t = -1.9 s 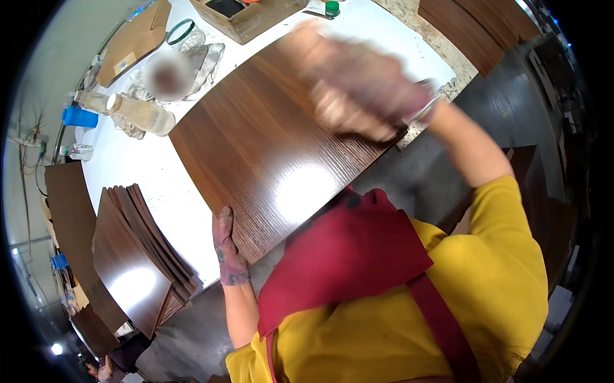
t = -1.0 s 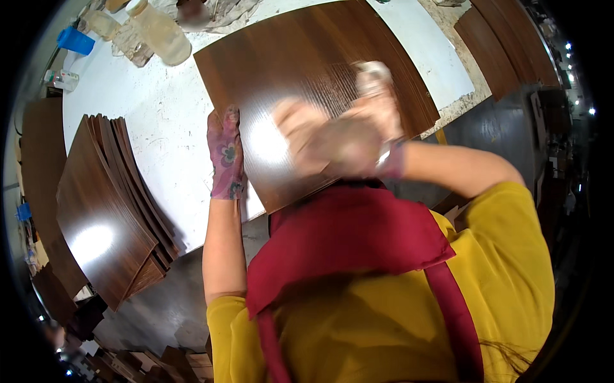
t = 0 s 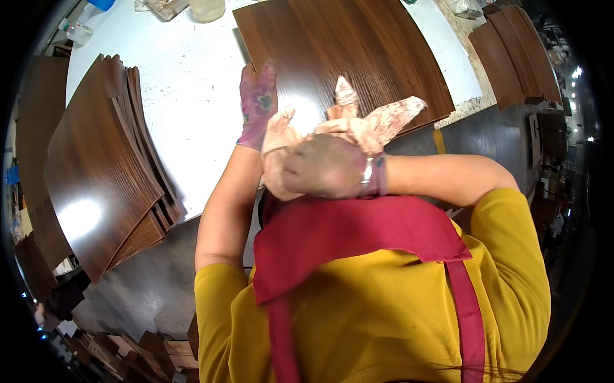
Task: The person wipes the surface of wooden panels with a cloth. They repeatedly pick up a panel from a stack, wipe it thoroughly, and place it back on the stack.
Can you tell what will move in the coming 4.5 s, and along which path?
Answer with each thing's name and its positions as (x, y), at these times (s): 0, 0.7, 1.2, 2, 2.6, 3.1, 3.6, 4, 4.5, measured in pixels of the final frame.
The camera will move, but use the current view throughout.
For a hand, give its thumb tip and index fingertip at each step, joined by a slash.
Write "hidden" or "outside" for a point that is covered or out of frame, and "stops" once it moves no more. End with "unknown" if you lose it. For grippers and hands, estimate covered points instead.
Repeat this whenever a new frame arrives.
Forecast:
peach wiping cloth: (336, 129) (356, 115) (455, 107) (440, 109) (325, 119) (390, 59) (310, 105) (282, 76) (378, 47)
dark brown wooden panel: (336, 77) (357, 73) (348, 72) (352, 68) (343, 70) (347, 64) (342, 65) (336, 50) (356, 46)
left hand: (276, 64)/(267, 68) (272, 63)/(271, 65) (254, 37)/(258, 44) (254, 38)/(253, 42) (251, 42)/(257, 48) (271, 85)/(272, 76) (381, 144)/(389, 129) (381, 140)/(382, 127) (374, 125)/(389, 109)
right hand: (305, 183)/(299, 178) (365, 143)/(367, 135) (457, 96)/(458, 93) (440, 110)/(444, 104) (274, 157)/(280, 156) (373, 21)/(365, 15) (325, 139)/(333, 133) (262, 84)/(264, 79) outside

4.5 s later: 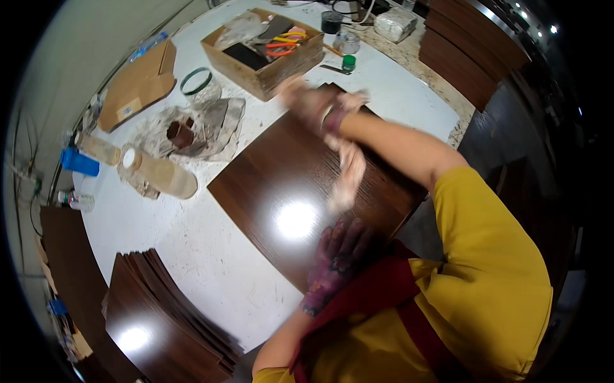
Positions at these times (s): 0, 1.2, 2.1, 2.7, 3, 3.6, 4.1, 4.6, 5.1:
peach wiping cloth: (341, 148) (333, 119) (365, 112) (382, 95) (477, 88) (468, 167) (422, 176) (396, 199) (367, 240)
dark brown wooden panel: (315, 187) (318, 186) (319, 188) (320, 156) (380, 140) (355, 206) (338, 197) (339, 199) (334, 204)
left hand: (359, 250)/(366, 230) (256, 148)/(246, 145) (197, 202)/(200, 195) (165, 158)/(178, 144) (182, 316)/(156, 248) (322, 322)/(336, 284) (286, 209)/(266, 189) (287, 211)/(266, 192) (295, 206)/(285, 187)
right hand: (290, 103)/(296, 111) (278, 117)/(283, 114) (336, 65)/(334, 66) (340, 44)/(333, 46) (474, 53)/(459, 38) (468, 148)/(463, 138) (420, 199)/(415, 195) (393, 228)/(390, 216) (360, 266)/(354, 263)

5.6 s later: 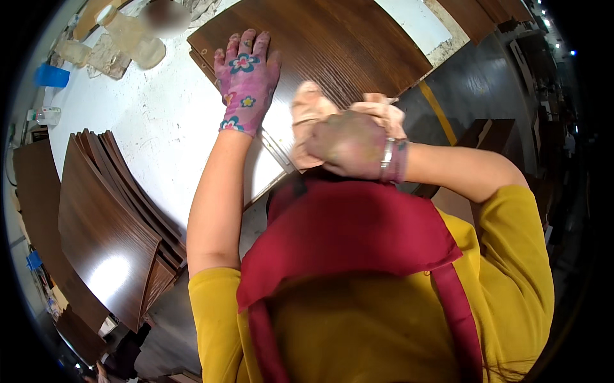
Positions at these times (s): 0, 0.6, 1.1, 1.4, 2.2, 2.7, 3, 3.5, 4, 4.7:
peach wiping cloth: (321, 115) (383, 87) (442, 106) (374, 94) (454, 79) (366, 8) (350, 1) outside outside outside
dark brown wooden panel: (309, 62) (307, 71) (310, 65) (314, 58) (316, 62) (319, 54) (314, 55) (315, 51) (312, 46) (308, 54)
left hand: (276, 54)/(263, 33) (271, 57)/(261, 35) (268, 61)/(261, 37) (328, 18)/outside (323, 30)/(327, 7) (333, 35)/(335, 10) (340, 44)/(341, 19) (345, 45)/(342, 20) (343, 39)/(339, 16) (344, 38)/(342, 14)
right hand: (325, 157)/(323, 149) (379, 108)/(376, 93) (454, 69)/(450, 69) (339, 114)/(343, 114) (448, 57)/(444, 59) outside/(351, 0) outside outside outside outside

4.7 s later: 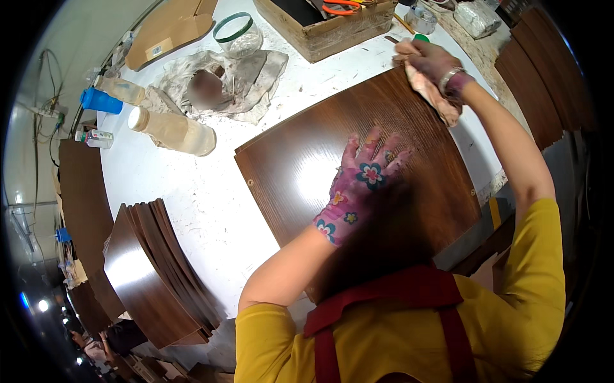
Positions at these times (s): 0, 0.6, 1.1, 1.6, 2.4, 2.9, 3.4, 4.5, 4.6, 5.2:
peach wiping cloth: (427, 88) (404, 86) (403, 129) (417, 93) (284, 134) (289, 128) (265, 247) (227, 144) (230, 142) (335, 93)
dark brown wooden panel: (360, 180) (361, 181) (360, 174) (361, 182) (352, 185) (358, 188) (358, 188) (340, 193) (342, 193) (340, 200)
left hand: (398, 183)/(403, 148) (346, 114)/(330, 88) (323, 108)/(321, 91) (329, 104)/(323, 91) (390, 226)/(389, 188) (367, 214)/(368, 189) (228, 239)/(228, 224) (363, 208)/(355, 170) (363, 208)/(355, 169) (248, 168)/(241, 155)
right hand: (408, 55)/(404, 45) (381, 66)/(379, 73) (365, 121)/(366, 117) (394, 73)/(393, 73) (236, 158)/(237, 157) (228, 98)/(232, 95) (268, 208)/(266, 192) (232, 143)/(229, 130) (234, 144)/(231, 131) (338, 75)/(325, 58)

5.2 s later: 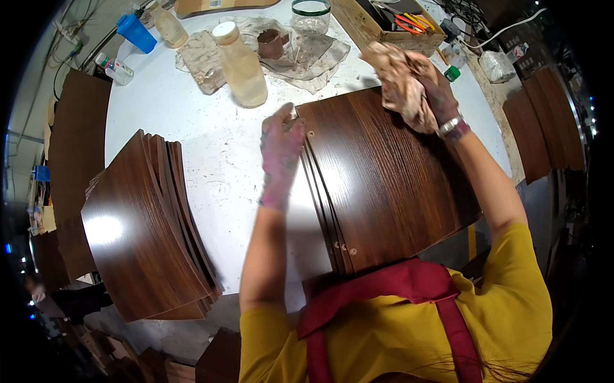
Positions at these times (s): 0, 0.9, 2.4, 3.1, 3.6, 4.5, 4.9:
peach wiping cloth: (403, 86) (409, 94) (487, 127) (348, 229) (287, 278) (469, 187) (474, 180)
dark brown wooden panel: (386, 174) (378, 172) (417, 170) (430, 175) (430, 175) (423, 154) (419, 149)
left hand: (307, 124)/(300, 112) (291, 110)/(299, 109) (358, 97)/(344, 87) (105, 252)/(89, 235) (116, 281)/(113, 275) (424, 79)/(410, 76) (426, 79)/(412, 80)
right hand: (413, 73)/(401, 58) (428, 90)/(422, 77) (488, 106)/(486, 98) (336, 203)/(311, 192) (265, 272)/(241, 261) (472, 192)/(471, 176) (478, 191)/(479, 180)

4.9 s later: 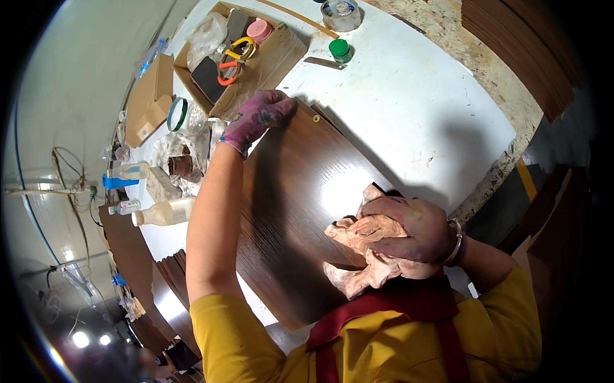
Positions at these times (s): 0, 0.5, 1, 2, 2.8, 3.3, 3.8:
peach wiping cloth: (366, 244) (368, 247) (370, 248) (238, 319) (387, 326) (238, 271) (229, 225)
dark brown wooden panel: (173, 306) (173, 306) (173, 306) (185, 309) (255, 282) (296, 241) (277, 255)
left hand: (296, 103)/(288, 112) (295, 101)/(290, 107) (173, 253)/(179, 250) (195, 345)/(197, 346) (236, 322)/(244, 307) (265, 313)/(270, 298) (249, 301)/(255, 284)
right hand: (383, 254)/(375, 243) (384, 251)/(376, 239) (384, 231)/(374, 214) (208, 319)/(214, 314) (356, 306)/(348, 262) (244, 299)/(244, 289) (231, 239)/(225, 233)

